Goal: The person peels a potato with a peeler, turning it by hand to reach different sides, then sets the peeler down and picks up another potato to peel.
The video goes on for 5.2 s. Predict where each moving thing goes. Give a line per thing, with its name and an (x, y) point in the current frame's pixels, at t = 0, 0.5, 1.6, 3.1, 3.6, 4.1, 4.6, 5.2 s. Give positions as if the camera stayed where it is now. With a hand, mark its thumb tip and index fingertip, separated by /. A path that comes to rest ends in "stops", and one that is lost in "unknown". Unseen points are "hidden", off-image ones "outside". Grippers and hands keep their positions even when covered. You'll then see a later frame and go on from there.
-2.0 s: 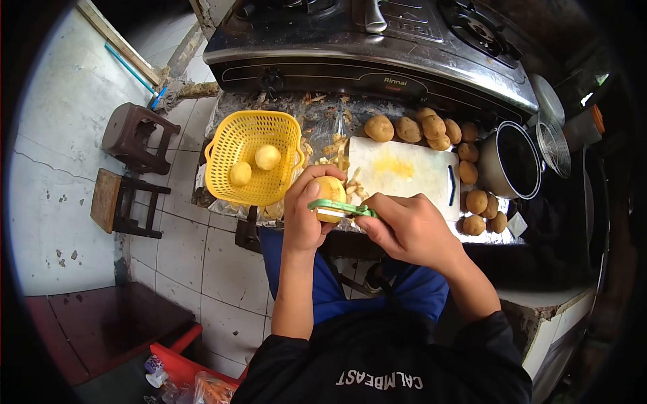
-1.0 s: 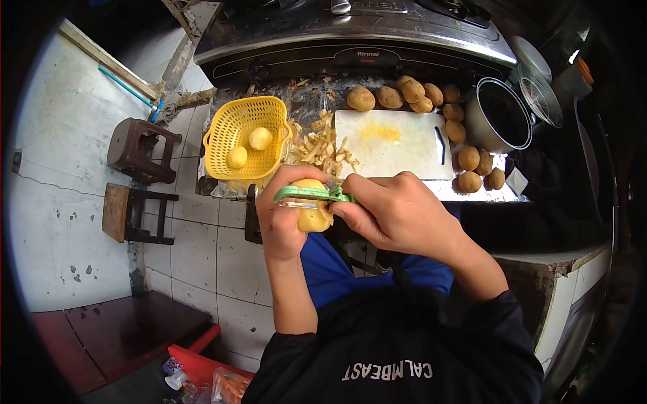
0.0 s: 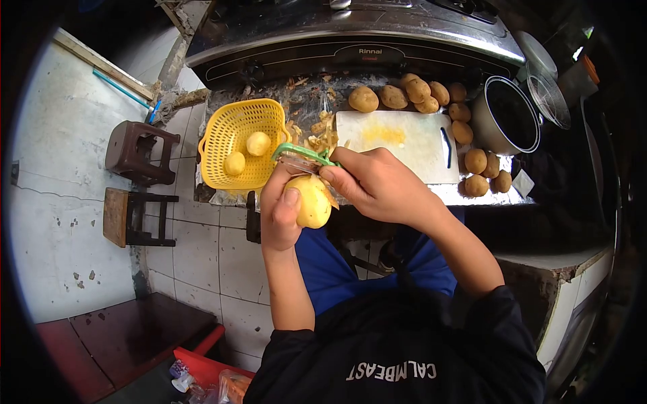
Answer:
green vegetable peeler: (317, 159) (338, 121) (319, 206) (335, 131) (318, 212) (312, 195) (324, 155) (334, 122)
mostly peeled yellow potato: (307, 201) (300, 183) (288, 203) (286, 212) (298, 235) (292, 240) (300, 222) (276, 203)
left hand: (292, 188)/(312, 157) (278, 166)/(289, 134) (241, 191)/(285, 170) (246, 206)/(282, 177) (261, 222)/(301, 191) (259, 234)/(293, 194) (277, 217)/(301, 174) (242, 198)/(274, 161)
right hand: (324, 174)/(345, 179) (322, 148)/(323, 158) (327, 222)/(361, 212) (328, 164)/(343, 165) (330, 233)/(360, 218) (324, 212)/(345, 201) (301, 193)/(310, 186) (328, 150)/(335, 143)

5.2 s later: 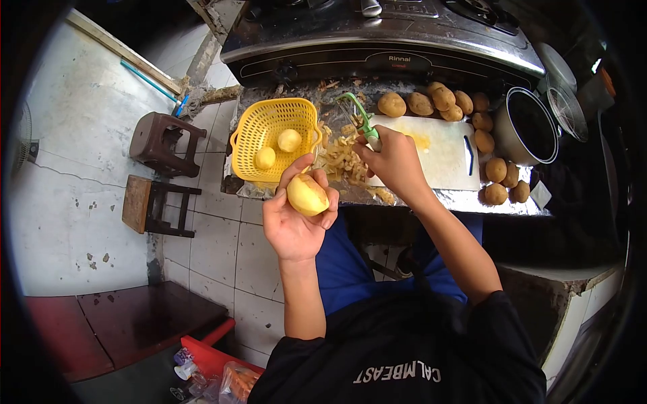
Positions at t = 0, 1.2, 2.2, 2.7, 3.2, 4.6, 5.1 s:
green vegetable peeler: (365, 123) (331, 236) (339, 267) (343, 261) (335, 242) (331, 194) (344, 258)
mostly peeled yellow potato: (307, 194) (308, 214) (317, 270) (328, 290) (341, 298) (314, 217) (306, 236)
left hand: (275, 186)/(308, 154) (280, 188)/(302, 185) (278, 243)/(311, 241) (285, 262)/(325, 267) (296, 289)/(333, 216) (280, 207)/(304, 170) (269, 214)/(310, 207)
right hand: (358, 149)/(365, 144) (347, 250)/(362, 233) (355, 282)/(368, 259) (360, 284)/(377, 264) (349, 269)/(362, 248) (310, 244)/(332, 201) (363, 276)/(380, 260)

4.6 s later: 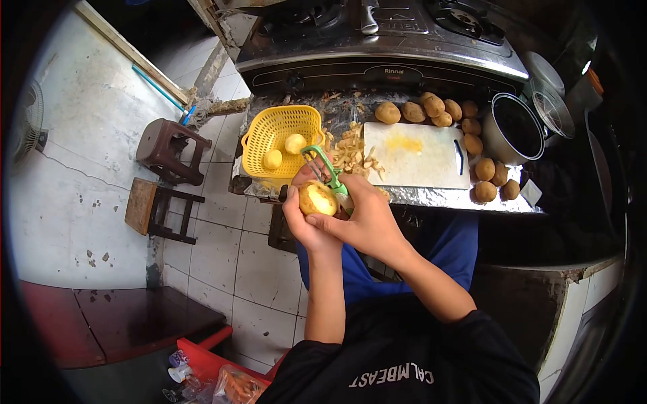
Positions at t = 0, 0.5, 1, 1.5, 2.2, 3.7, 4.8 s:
green vegetable peeler: (333, 179) (344, 227) (335, 218) (338, 174) (358, 141) (325, 212) (364, 147)
mostly peeled yellow potato: (317, 200) (310, 213) (317, 226) (319, 220) (303, 206) (307, 215) (317, 208)
left hand: (288, 189)/(310, 160) (279, 193)/(315, 187) (281, 204)/(325, 192) (284, 204)/(325, 182) (278, 193)/(305, 172) (275, 203)/(303, 185) (288, 192)/(317, 181)
right hand: (314, 221)/(334, 186) (361, 244)/(375, 230) (351, 235)/(359, 220) (345, 197)/(350, 190) (349, 153)/(366, 155) (338, 225)/(342, 212) (340, 169)/(344, 167)

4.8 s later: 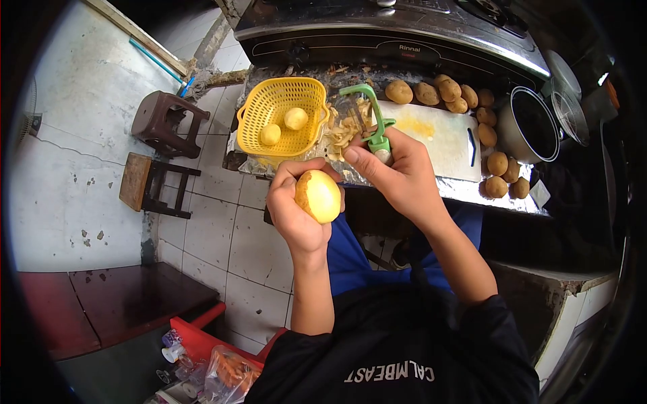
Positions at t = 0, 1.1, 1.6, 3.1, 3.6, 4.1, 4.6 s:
green vegetable peeler: (377, 129) (365, 214) (344, 231) (355, 161) (353, 131) (355, 125) (382, 176)
mostly peeled yellow potato: (317, 196) (308, 200) (315, 216) (330, 211) (314, 179) (331, 146) (347, 190)
left hand: (284, 177)/(319, 164) (269, 179)/(317, 168) (274, 194)/(326, 183) (307, 192)/(327, 143) (287, 163)/(314, 127) (295, 129)/(332, 108) (310, 165)/(353, 153)
right hand: (347, 154)/(351, 150) (363, 246)/(370, 216) (359, 244)/(381, 234) (354, 180)/(368, 181) (333, 157)/(337, 159) (337, 177)/(351, 137) (373, 228)/(375, 166)

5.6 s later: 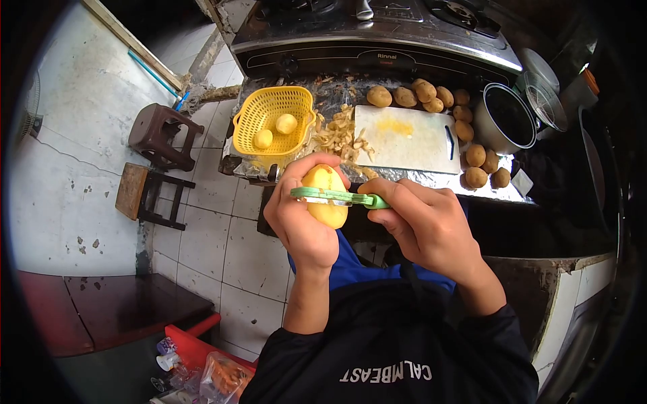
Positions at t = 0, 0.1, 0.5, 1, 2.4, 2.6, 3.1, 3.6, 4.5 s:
green vegetable peeler: (352, 199) (351, 193) (350, 163) (355, 152) (332, 168) (332, 163) (326, 143) (334, 116) (375, 107)
mostly peeled yellow potato: (325, 197) (327, 199) (327, 195) (314, 199) (308, 157) (308, 161) (311, 169) (316, 155) (253, 125)
left hand: (293, 181)/(328, 158) (295, 183)/(329, 158) (287, 175)/(328, 164) (276, 185)/(331, 151) (261, 144)/(308, 128) (258, 150)/(308, 134) (279, 152)/(311, 143) (292, 140)/(316, 134) (263, 113)/(252, 117)
right hand: (370, 219)/(373, 192) (367, 216)/(370, 189) (365, 188)/(367, 168) (367, 179)/(364, 166) (338, 180)/(353, 168) (339, 180)/(359, 173) (332, 158)/(352, 158) (334, 131)/(348, 136) (367, 125)/(369, 128)

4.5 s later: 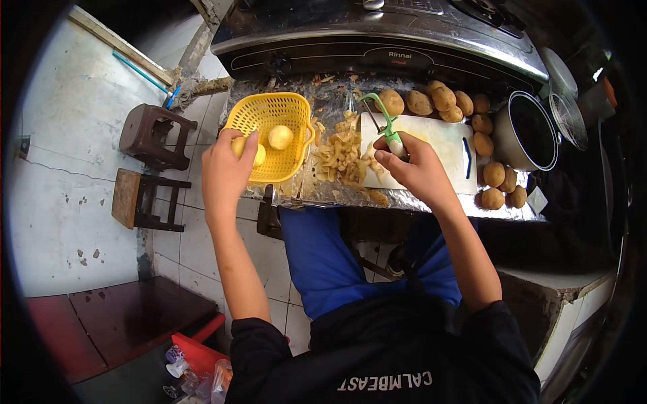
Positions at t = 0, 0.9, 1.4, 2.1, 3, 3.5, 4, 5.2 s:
green vegetable peeler: (388, 126) (494, 230) (509, 262) (400, 264) (395, 283) (392, 276) (368, 287) (361, 206)
mostly peeled yellow potato: (241, 147) (252, 139) (258, 134) stops
brown-skinned potato: (389, 103) (389, 103) (396, 97) (379, 243) (357, 270) (346, 280) (315, 284) (306, 242)
left hand: (250, 135)/(238, 139) (340, 124)/(332, 101) (406, 110)/(395, 88) (356, 249)/(382, 214) (336, 282)/(354, 243) (319, 292)/(340, 252) (281, 306)/(292, 263) (281, 243)/(297, 218)
right hand: (379, 152)/(380, 152) (493, 236)/(478, 237) (506, 269)/(495, 267) (402, 283)/(414, 269) (395, 306)/(408, 295) (392, 299)/(405, 294) (371, 311)/(382, 307) (362, 229)/(361, 236)

